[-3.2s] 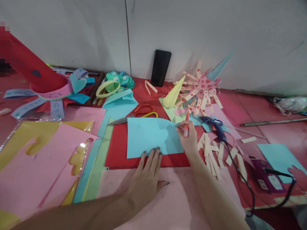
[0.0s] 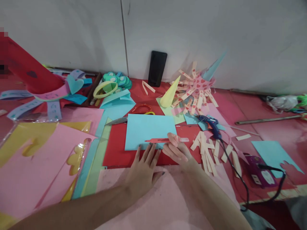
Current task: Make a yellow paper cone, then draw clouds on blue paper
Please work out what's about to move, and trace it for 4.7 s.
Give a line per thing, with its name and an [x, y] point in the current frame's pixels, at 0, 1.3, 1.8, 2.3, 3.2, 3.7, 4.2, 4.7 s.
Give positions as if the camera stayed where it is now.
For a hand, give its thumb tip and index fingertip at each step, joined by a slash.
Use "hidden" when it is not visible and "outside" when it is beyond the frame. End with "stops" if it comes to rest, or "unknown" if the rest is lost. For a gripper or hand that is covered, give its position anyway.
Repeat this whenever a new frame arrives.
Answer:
red marker pen: [166, 141] hidden [177, 178] [174, 180] [167, 176] [178, 181] [178, 182] [178, 184]
left hand: [163, 170]/[159, 152] [161, 169]/[160, 152] [158, 172]/[166, 160] [159, 172]/[166, 160] [158, 171]/[165, 156] [157, 169]/[165, 156] [158, 170]/[164, 158] [159, 171]/[167, 159]

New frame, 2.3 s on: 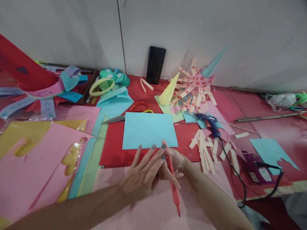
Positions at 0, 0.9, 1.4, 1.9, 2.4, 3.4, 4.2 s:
red marker pen: [172, 179] [165, 176] [175, 180] [175, 182] stops
left hand: [157, 171]/[163, 159] [156, 170]/[163, 155] [155, 168]/[162, 155] [155, 169]/[162, 157] [157, 170]/[164, 158] [157, 170]/[166, 161] [156, 165]/[163, 152]
right hand: [161, 139]/[176, 182] [160, 136]/[163, 171] [157, 141]/[173, 178] unknown

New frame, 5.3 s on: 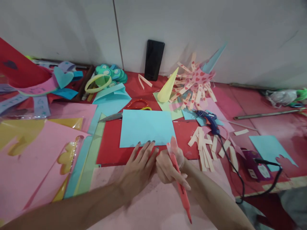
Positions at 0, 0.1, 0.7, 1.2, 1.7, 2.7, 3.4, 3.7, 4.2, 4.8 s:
red marker pen: hidden hidden [170, 124] [173, 124] [163, 126] [167, 135] [166, 134] [165, 135] [162, 135] [160, 134]
light blue rectangular paper sheet: [147, 128] [147, 128] [148, 129] [151, 127] [152, 127] [157, 127] stops
left hand: [157, 165]/[158, 150] [155, 163]/[157, 150] [157, 165]/[156, 148] [157, 166]/[155, 147] [157, 166]/[155, 147] [157, 166]/[153, 147] [151, 168]/[150, 150] [150, 169]/[150, 151] [149, 165]/[141, 150] [147, 165]/[141, 149]

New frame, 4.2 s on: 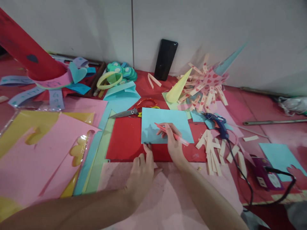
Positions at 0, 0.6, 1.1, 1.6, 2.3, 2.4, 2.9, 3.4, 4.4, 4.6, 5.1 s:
red marker pen: [172, 134] [170, 133] [172, 134] [169, 139] stops
right hand: [167, 125]/[159, 128] [165, 126]/[158, 126] [159, 129]/[161, 137] [154, 134]/[159, 142] [153, 134]/[159, 143] [154, 134]/[159, 143] [154, 134]/[159, 143] [153, 135]/[159, 144] [154, 134]/[159, 142] [154, 134]/[159, 143] [156, 132]/[159, 140]

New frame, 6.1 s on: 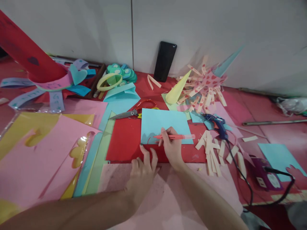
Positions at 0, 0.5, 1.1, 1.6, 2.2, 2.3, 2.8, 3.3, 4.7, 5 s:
right hand: [162, 129]/[164, 137] [164, 130]/[163, 137] [163, 131]/[163, 137] [157, 135]/[161, 142] stops

